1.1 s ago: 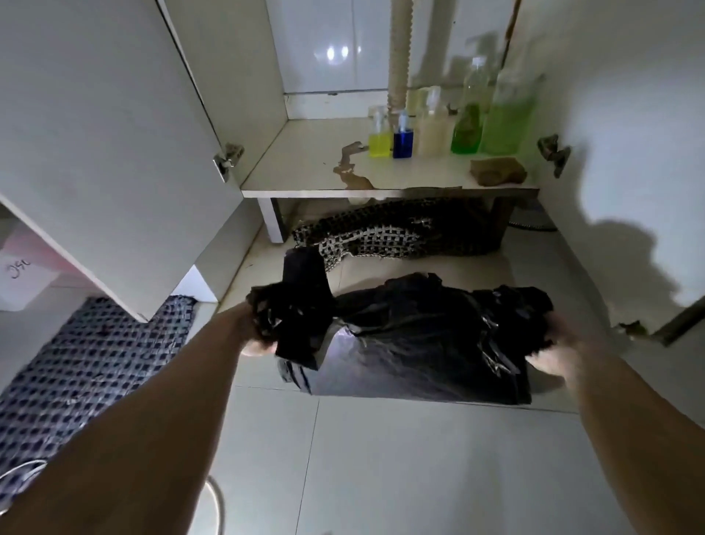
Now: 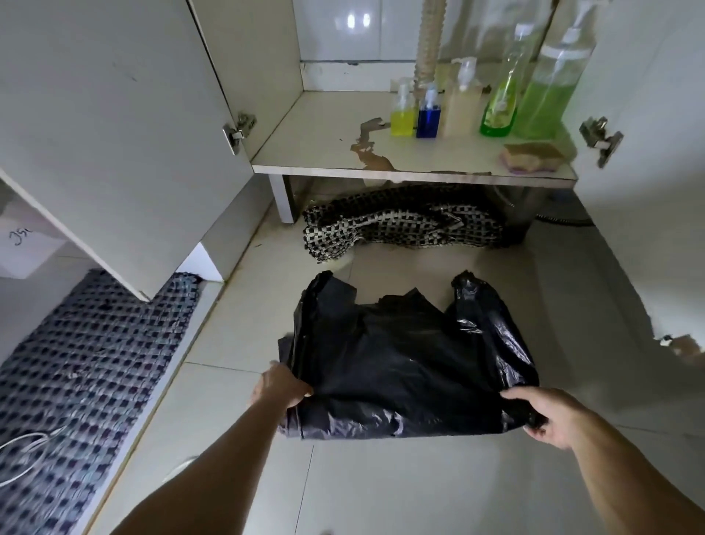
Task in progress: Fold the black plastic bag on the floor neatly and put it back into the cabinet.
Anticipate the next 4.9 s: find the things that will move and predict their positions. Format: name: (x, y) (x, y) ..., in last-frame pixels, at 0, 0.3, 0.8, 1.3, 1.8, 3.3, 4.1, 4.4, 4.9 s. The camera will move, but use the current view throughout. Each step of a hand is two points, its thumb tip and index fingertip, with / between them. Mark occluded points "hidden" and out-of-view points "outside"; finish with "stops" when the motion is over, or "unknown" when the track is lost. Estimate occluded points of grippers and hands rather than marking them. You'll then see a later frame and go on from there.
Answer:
black plastic bag: (405, 366) (409, 369) (358, 365) (351, 380) (357, 387) (301, 78) (305, 106) (304, 99) (300, 112)
left hand: (310, 390)/(278, 375) (404, 391)/(400, 379) (340, 381)/(349, 390) (327, 407)/(301, 416) (356, 415)/(332, 428) (281, 91)/(283, 92) (273, 147)/(276, 128) (275, 143)/(276, 123) (356, 161)/(360, 170)
right hand: (501, 400)/(510, 400) (508, 389)/(517, 384) (365, 381)/(374, 371) (333, 434)/(329, 410) (405, 430)/(409, 426) (337, 95)/(340, 95) (332, 144)/(343, 134) (330, 147)/(331, 137) (377, 152)/(380, 152)

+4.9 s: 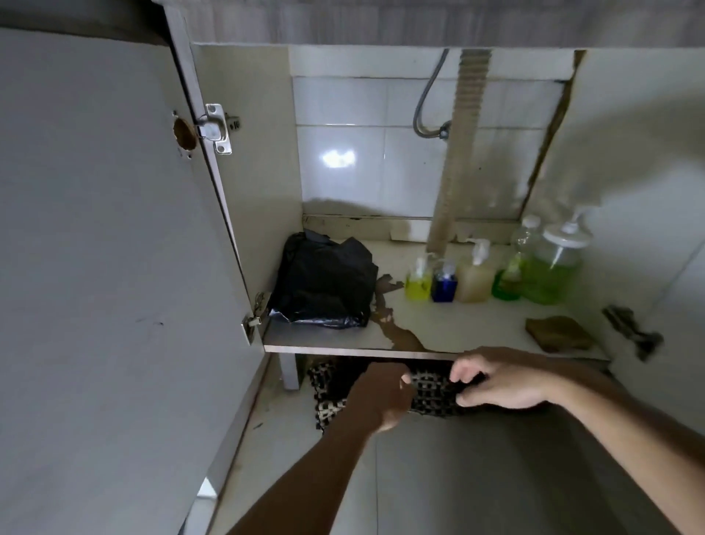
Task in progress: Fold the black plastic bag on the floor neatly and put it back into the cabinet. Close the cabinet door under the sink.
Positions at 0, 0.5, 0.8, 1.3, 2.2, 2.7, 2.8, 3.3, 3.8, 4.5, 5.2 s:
light wood cabinet door: (110, 287) (110, 287) (110, 287) (160, 317) (335, 272) (348, 249) (346, 249) (349, 243) (372, 255) stops
light wood cabinet door: (679, 309) (679, 309) (679, 309) (679, 309) (679, 309) (679, 309) (679, 309) (679, 309) (679, 309) outside (628, 312)
left hand: (409, 380)/(410, 383) (444, 435)/(439, 433) (218, 432)/(217, 408) outside (473, 289)/(433, 197) (434, 263)/(437, 197) (430, 259)/(434, 193) (412, 269)/(413, 211) (571, 311)/(542, 264) unknown
right hand: (451, 395)/(444, 380) (477, 420)/(470, 410) (375, 476)/(359, 426) unknown

